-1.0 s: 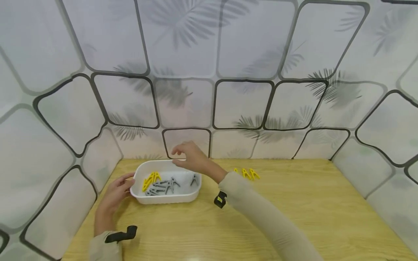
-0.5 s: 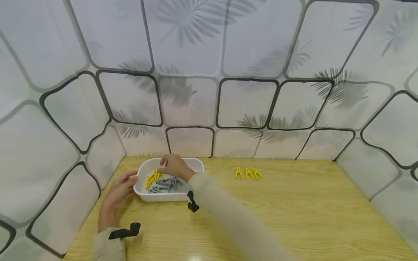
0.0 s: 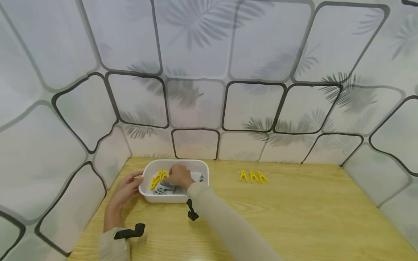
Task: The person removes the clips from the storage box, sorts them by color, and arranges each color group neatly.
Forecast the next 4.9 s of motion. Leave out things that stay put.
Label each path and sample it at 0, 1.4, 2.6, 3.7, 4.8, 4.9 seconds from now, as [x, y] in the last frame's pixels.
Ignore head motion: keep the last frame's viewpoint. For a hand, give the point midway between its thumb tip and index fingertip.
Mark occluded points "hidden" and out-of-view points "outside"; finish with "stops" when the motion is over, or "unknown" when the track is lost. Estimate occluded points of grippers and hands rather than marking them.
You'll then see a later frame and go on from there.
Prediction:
yellow clothespin: [164, 175] [167, 176] [175, 173] [242, 158] [274, 172] [273, 172]
right hand: [167, 179] [173, 179] [180, 175] [244, 162] [273, 175] [273, 176]

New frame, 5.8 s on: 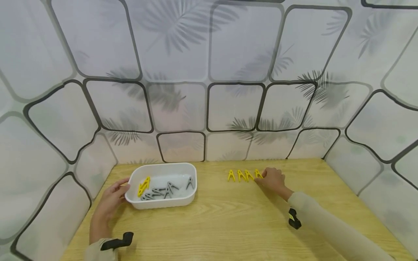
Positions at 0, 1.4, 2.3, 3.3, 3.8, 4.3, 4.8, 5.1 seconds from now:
right hand: [260, 179] [248, 169] [178, 165] [147, 182] [139, 190] [141, 190] [137, 189] [138, 187]

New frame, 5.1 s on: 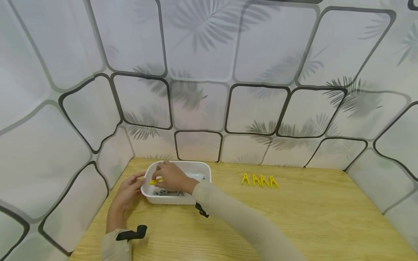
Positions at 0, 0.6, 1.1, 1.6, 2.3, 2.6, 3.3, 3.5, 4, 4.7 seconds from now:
yellow clothespin: [155, 182] [165, 178] [200, 170] [247, 156] [281, 162] [283, 170] [283, 178] [282, 180] stops
right hand: [154, 182] [165, 179] [199, 170] [244, 158] [279, 163] [281, 171] [281, 178] stops

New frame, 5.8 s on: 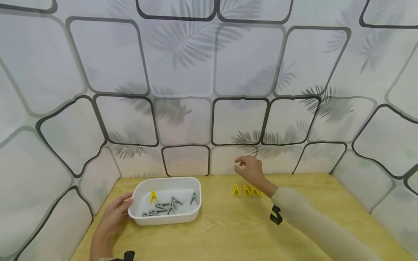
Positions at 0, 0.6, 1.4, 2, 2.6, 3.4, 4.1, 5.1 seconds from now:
yellow clothespin: [153, 196] [153, 196] [153, 196] [154, 194] [152, 195] [154, 197] [166, 192] [251, 169]
right hand: [234, 164] [190, 167] [155, 189] [153, 197] [158, 200] [161, 199] [171, 194] [254, 174]

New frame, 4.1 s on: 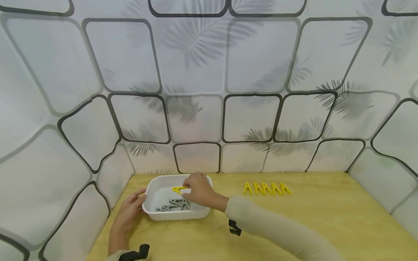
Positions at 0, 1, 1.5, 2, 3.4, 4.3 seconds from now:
yellow clothespin: [178, 189] [263, 167] [284, 172] [293, 180] [292, 187] [290, 186]
right hand: [183, 191] [266, 172] [286, 176] [293, 184] [296, 193] [290, 185]

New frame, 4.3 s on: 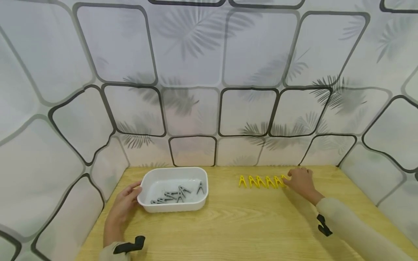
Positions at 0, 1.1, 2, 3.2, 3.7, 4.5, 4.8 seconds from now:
gray clothespin: [184, 190] [184, 190] [184, 190] [184, 187] [179, 184] [209, 174] [228, 175]
right hand: [284, 179] [207, 165] [184, 191] [187, 186] [183, 183] [213, 177] [229, 177]

